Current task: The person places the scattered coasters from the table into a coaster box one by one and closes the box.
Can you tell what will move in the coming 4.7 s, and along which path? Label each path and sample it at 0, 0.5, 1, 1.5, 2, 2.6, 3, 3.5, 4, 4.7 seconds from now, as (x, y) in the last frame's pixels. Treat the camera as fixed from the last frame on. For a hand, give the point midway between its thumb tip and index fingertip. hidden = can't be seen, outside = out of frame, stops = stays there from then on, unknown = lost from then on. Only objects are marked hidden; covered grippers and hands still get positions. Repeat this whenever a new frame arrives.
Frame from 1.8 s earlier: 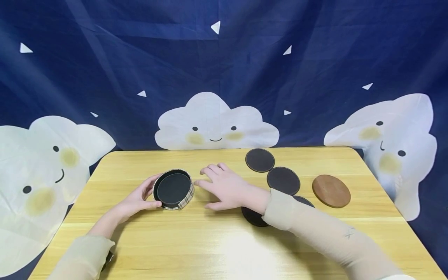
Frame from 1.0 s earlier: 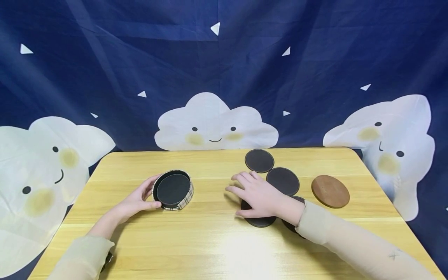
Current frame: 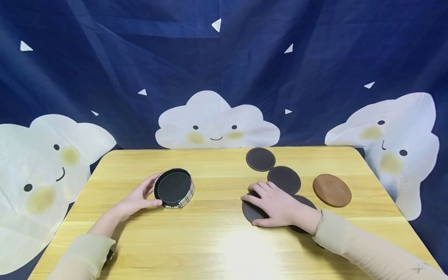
round dark leather coaster: (259, 209) (259, 209) (259, 208) (254, 204) (245, 196) (230, 188) (213, 184) (195, 179) (182, 178) (174, 184)
right hand: (245, 212) (246, 214) (246, 213) (242, 209) (234, 200) (218, 193) (201, 190) (184, 186) (171, 184) (162, 190)

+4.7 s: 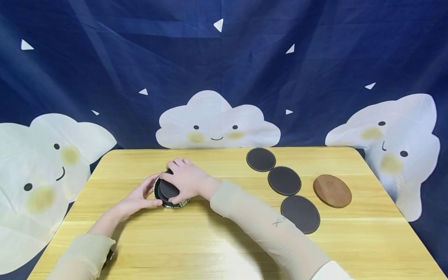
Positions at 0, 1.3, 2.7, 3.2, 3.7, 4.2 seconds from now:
right hand: (163, 189) (158, 194) (192, 169) (215, 161) (235, 159) (248, 161)

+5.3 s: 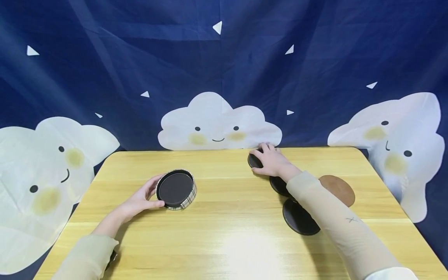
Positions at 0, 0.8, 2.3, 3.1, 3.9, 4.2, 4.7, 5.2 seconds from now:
round dark leather coaster: (261, 159) (259, 160) (221, 166) (199, 175) (182, 183) (178, 186) (175, 188) (174, 189)
right hand: (250, 160) (249, 162) (211, 170) (189, 181) (171, 190) (167, 194) (165, 194) (163, 194)

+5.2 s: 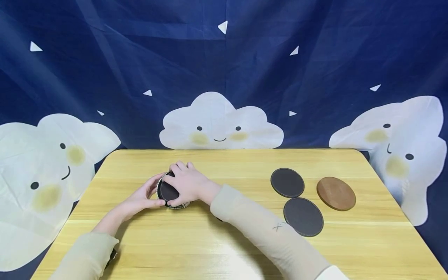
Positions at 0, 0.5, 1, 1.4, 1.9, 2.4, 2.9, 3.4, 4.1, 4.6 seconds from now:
right hand: (164, 193) (163, 194) (164, 193) (163, 193) (173, 188) (194, 179) (215, 175) (235, 174) (261, 175) (272, 180)

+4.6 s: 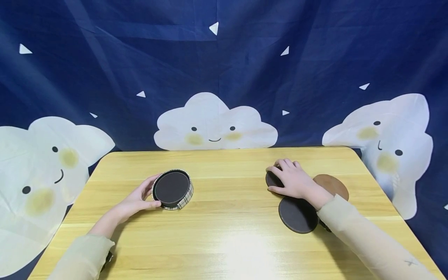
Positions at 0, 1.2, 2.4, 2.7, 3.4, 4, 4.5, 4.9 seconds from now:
round dark leather coaster: (281, 180) (277, 176) (243, 171) (230, 173) (207, 179) (190, 181) (181, 183) (177, 184)
right hand: (267, 179) (264, 175) (231, 173) (217, 175) (195, 184) (178, 187) (168, 190) (164, 190)

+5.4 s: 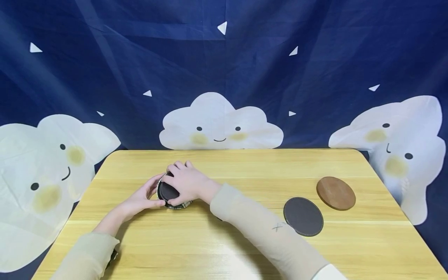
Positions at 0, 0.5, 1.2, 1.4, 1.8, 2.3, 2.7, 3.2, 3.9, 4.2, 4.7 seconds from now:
right hand: (163, 193) (161, 194) (161, 194) (161, 194) (162, 194) (171, 189) (189, 179) (217, 177) (253, 185) (268, 189) (282, 201)

